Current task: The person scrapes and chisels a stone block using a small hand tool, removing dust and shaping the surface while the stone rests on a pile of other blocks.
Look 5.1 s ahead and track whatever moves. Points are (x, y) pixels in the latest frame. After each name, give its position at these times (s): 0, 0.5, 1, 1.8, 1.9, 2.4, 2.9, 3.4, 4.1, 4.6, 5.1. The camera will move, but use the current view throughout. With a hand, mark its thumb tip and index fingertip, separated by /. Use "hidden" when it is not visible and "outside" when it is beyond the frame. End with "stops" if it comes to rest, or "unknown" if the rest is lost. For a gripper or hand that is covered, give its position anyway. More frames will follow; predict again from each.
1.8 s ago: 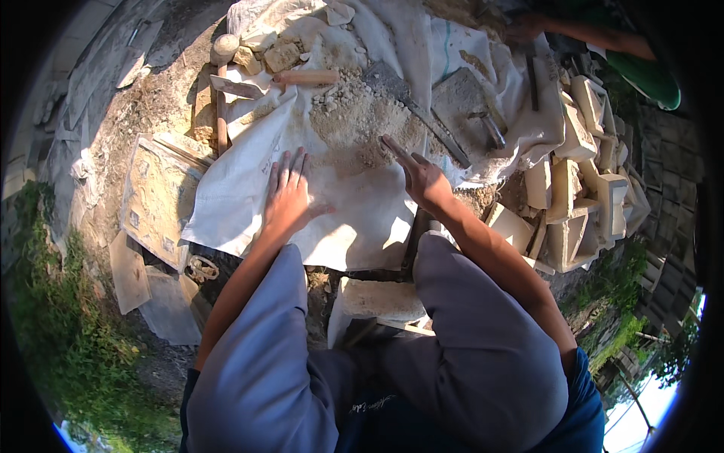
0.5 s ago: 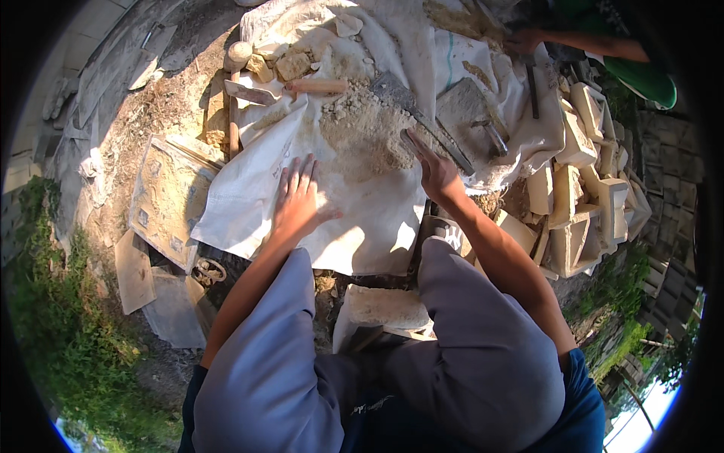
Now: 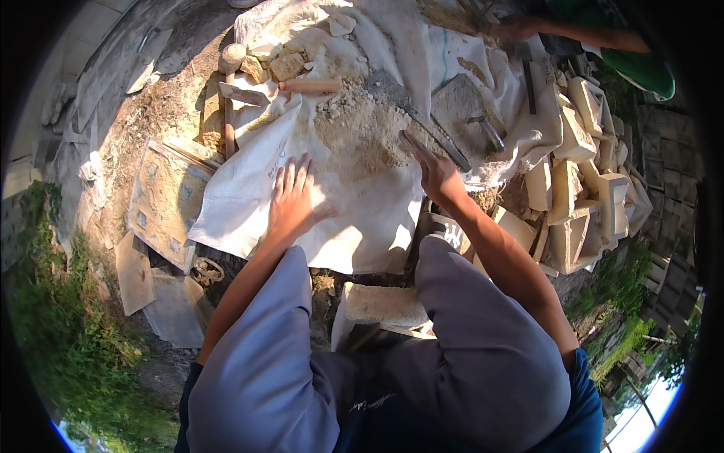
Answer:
small hand brush: (416, 152) (428, 147) (423, 157) (424, 163) (415, 166) (418, 165) (411, 167) (411, 166) (407, 153) (398, 161) (398, 170)
right hand: (419, 165)/(405, 136) (429, 157)/(422, 128) (427, 168)/(416, 139) (424, 174)/(413, 144) (422, 175)/(412, 144) (426, 173)/(414, 144) (420, 173)/(408, 144) (418, 172)/(406, 145) (411, 159)/(403, 129) (407, 163)/(394, 137) (406, 178)/(392, 150)

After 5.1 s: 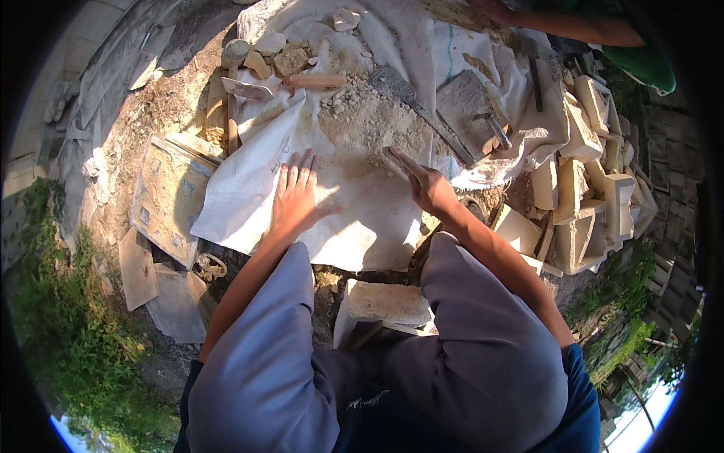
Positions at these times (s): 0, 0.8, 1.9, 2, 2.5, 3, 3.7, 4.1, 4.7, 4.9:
small hand brush: (402, 168) (398, 163) (399, 177) (398, 176) (397, 174) (391, 171) (389, 171) (383, 172) (381, 168) (381, 145)
right hand: (410, 175)/(396, 147) (407, 175)/(396, 145) (406, 182)/(391, 155) (405, 182)/(387, 157) (406, 181)/(388, 155) (401, 177)/(382, 152) (394, 175)/(381, 147) (392, 177)/(375, 150) (388, 173)/(371, 148) (385, 166)/(372, 137)

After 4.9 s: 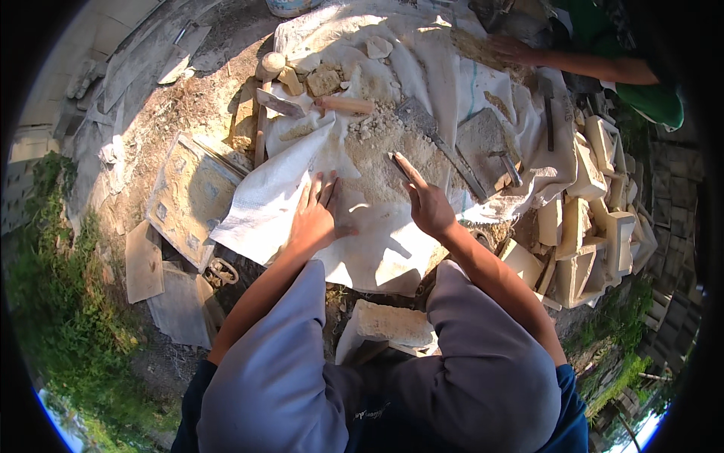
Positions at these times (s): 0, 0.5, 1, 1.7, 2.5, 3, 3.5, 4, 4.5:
small hand brush: (404, 173) (405, 204) (389, 158) (405, 163) (415, 144) (407, 149) (411, 155) (417, 157) (430, 148)
right hand: (405, 194)/(396, 165) (409, 212)/(407, 184) (396, 167)/(396, 160) (409, 176)/(409, 153) (405, 165)/(402, 161) (407, 171)/(408, 199) (408, 176)/(406, 201) (414, 175)/(415, 202) (426, 168)/(429, 196)

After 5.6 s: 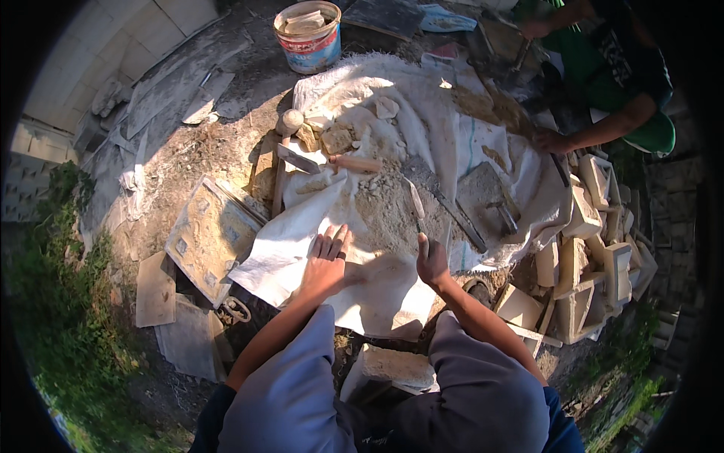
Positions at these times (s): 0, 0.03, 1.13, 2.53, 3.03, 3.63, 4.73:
small hand brush: (420, 215) (412, 222) (396, 235) (435, 242) (426, 246) (432, 238) (439, 239)
right hand: (417, 234)/(421, 255) (414, 237)/(421, 259) (407, 250)/(418, 271) (437, 257)/(439, 287) (434, 260)/(441, 288) (436, 261)/(441, 286) (434, 261)/(440, 281)

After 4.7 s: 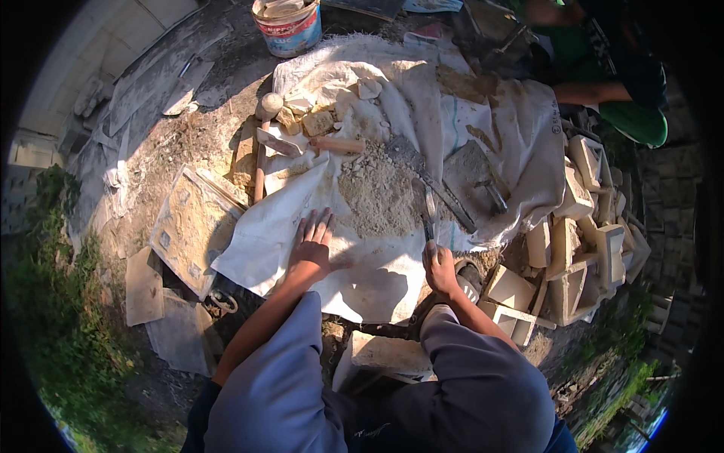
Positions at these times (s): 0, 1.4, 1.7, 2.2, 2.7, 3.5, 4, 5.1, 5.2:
small hand brush: (429, 220) (406, 214) (403, 205) (405, 214) (392, 221) (396, 201) (400, 215) (422, 194) (429, 176)
right hand: (424, 242)/(431, 263) (408, 237)/(418, 261) (406, 234)/(416, 257) (406, 242)/(415, 263) (400, 244)/(409, 260) (403, 227)/(412, 250) (403, 233)/(415, 255) (427, 211)/(434, 238) (429, 199)/(433, 227)

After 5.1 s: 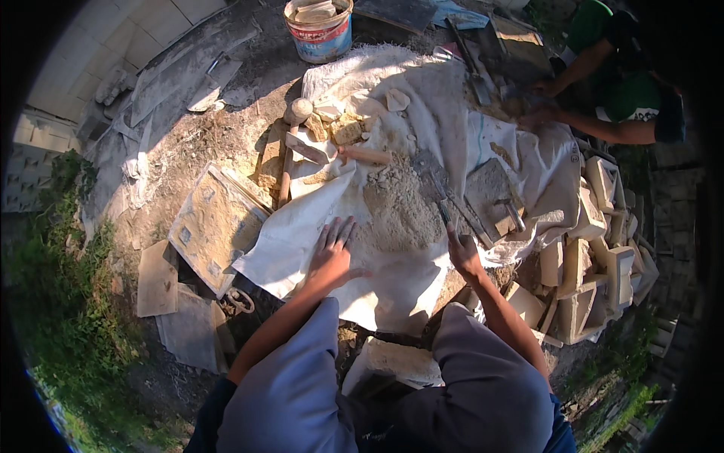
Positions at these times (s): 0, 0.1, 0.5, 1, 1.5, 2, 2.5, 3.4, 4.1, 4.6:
small hand brush: (443, 208) (452, 191) (422, 199) (411, 193) (403, 187) (414, 186) (411, 202) (408, 167) (392, 186) (390, 206)
right hand: (448, 225)/(452, 252) (450, 213)/(452, 241) (427, 213)/(436, 243) (419, 209)/(425, 237) (405, 221)/(410, 220) (414, 218)/(418, 224) (413, 218)/(420, 243) (414, 195)/(418, 220) (401, 210)/(410, 230) (401, 227)/(407, 235)

